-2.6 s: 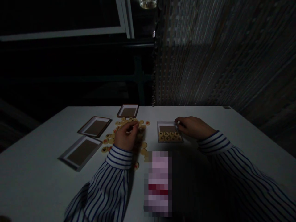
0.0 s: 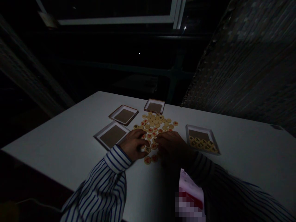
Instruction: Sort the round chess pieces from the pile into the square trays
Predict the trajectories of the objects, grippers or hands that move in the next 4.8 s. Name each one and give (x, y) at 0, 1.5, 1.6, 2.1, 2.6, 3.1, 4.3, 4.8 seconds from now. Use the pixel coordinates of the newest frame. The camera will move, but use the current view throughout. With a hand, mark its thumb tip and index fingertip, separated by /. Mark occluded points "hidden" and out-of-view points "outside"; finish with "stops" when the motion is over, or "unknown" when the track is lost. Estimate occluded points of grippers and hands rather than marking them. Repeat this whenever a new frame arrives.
round wooden chess piece with black character: (147, 148) (149, 140) (150, 140) (152, 138) (165, 138) (182, 135) (194, 136) (195, 136)
left hand: (146, 154)/(149, 146) (151, 143)/(151, 138) (151, 142)/(151, 137) (153, 141)/(154, 136) (165, 142)/(166, 135) (182, 139)/(183, 132) (193, 140)/(195, 133) (194, 139)/(194, 132)
right hand: (159, 147)/(155, 143) (160, 144)/(156, 141) (160, 143)/(156, 139) (169, 138)/(165, 134) (187, 137)/(181, 131) (201, 136)/(195, 131) (202, 136)/(199, 135) (201, 136)/(197, 135)

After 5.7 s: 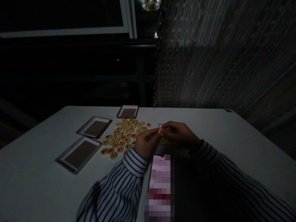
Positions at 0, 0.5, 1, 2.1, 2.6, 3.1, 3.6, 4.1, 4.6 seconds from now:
round wooden chess piece with black character: (161, 131) (160, 130) (160, 131) (172, 124) (176, 126) (178, 128) stops
left hand: (161, 134)/(161, 129) (159, 132)/(159, 128) (158, 133)/(159, 129) (162, 145)/(163, 140) (161, 145)/(162, 141) stops
right hand: (163, 132)/(161, 131) (162, 134)/(159, 128) (161, 136)/(158, 129) (173, 127)/(171, 122) (176, 128)/(176, 124) (177, 130)/(177, 127) (178, 132)/(177, 128) stops

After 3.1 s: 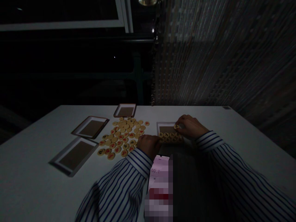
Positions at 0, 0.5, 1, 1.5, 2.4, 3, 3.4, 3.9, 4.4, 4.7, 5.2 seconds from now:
left hand: (160, 143)/(161, 142) (160, 143)/(161, 141) (160, 143)/(161, 141) (160, 143)/(160, 142) (160, 143)/(160, 141) (160, 143)/(161, 141) (160, 143)/(161, 141) (160, 143)/(160, 145) (160, 142)/(161, 141) (155, 136)/(156, 134) (145, 128)/(145, 127)
right hand: (176, 129)/(176, 125) (177, 131)/(176, 126) (177, 129)/(176, 127) (178, 129)/(175, 128) (179, 131)/(176, 128) (178, 130)/(176, 128) (179, 130)/(176, 128) (180, 129)/(178, 128) (181, 127)/(178, 125) (181, 120)/(179, 118) (183, 118)/(178, 115)

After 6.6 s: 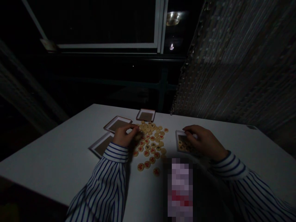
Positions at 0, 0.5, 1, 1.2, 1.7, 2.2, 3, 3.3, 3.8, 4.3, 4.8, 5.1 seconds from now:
round wooden chess piece with black character: hidden hidden hidden hidden (126, 148) (126, 148) (127, 147) (127, 144) (128, 142) (131, 142) (135, 142) (138, 142)
left hand: (138, 127)/(138, 128) (126, 122)/(128, 123) (126, 123)/(127, 124) (126, 126)/(128, 127) (128, 149)/(129, 142) (127, 152)/(128, 144) (127, 150)/(128, 144) (128, 147)/(128, 141) (130, 145)/(130, 141) (133, 145)/(133, 141) (137, 145)/(137, 141) (139, 145)/(139, 140)
right hand: (187, 133)/(183, 130) (170, 129)/(165, 126) (150, 133)/(146, 130) (147, 136)/(144, 134) (145, 141)/(142, 139) (145, 142)/(142, 139) (145, 142)/(142, 140) (145, 142)/(142, 140) (145, 142)/(142, 139) (146, 140)/(143, 138) (150, 134)/(146, 131) (156, 133)/(152, 129)

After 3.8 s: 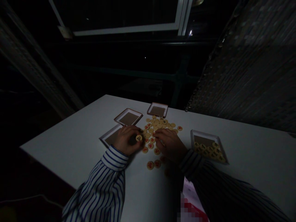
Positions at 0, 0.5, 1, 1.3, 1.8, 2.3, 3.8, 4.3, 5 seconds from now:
round wooden chess piece with black character: (139, 138) (141, 139) (146, 138) (149, 139) (160, 139) (177, 141) (199, 142) (200, 144) (201, 141)
left hand: (140, 141)/(140, 136) (144, 142)/(143, 137) (147, 142)/(148, 137) (151, 143)/(151, 137) (161, 144)/(161, 137) (178, 146)/(178, 138) (200, 146)/(200, 139) (201, 147)/(199, 139) (200, 145)/(195, 137)
right hand: (156, 140)/(153, 136) (158, 138)/(154, 135) (164, 132)/(159, 129) (170, 132)/(165, 127) (182, 133)/(176, 127) (199, 131)/(192, 125) (216, 130)/(208, 125) (209, 139)/(202, 137) (206, 139)/(200, 137)

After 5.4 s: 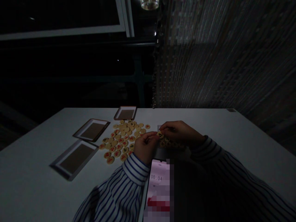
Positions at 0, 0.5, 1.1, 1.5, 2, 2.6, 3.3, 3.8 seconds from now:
round wooden chess piece with black character: (160, 134) (159, 133) (159, 134) (169, 126) (172, 126) (172, 130) (172, 132) (172, 133)
left hand: (160, 137)/(158, 134) (157, 135)/(157, 132) (158, 135)/(158, 132) (159, 141)/(161, 137) (161, 147)/(163, 144) stops
right hand: (162, 132)/(159, 131) (161, 137)/(157, 132) (160, 138)/(157, 132) (169, 129)/(168, 125) (172, 128)/(171, 123) (171, 131)/(171, 130) (171, 132)/(172, 132) (173, 133)/(171, 133)

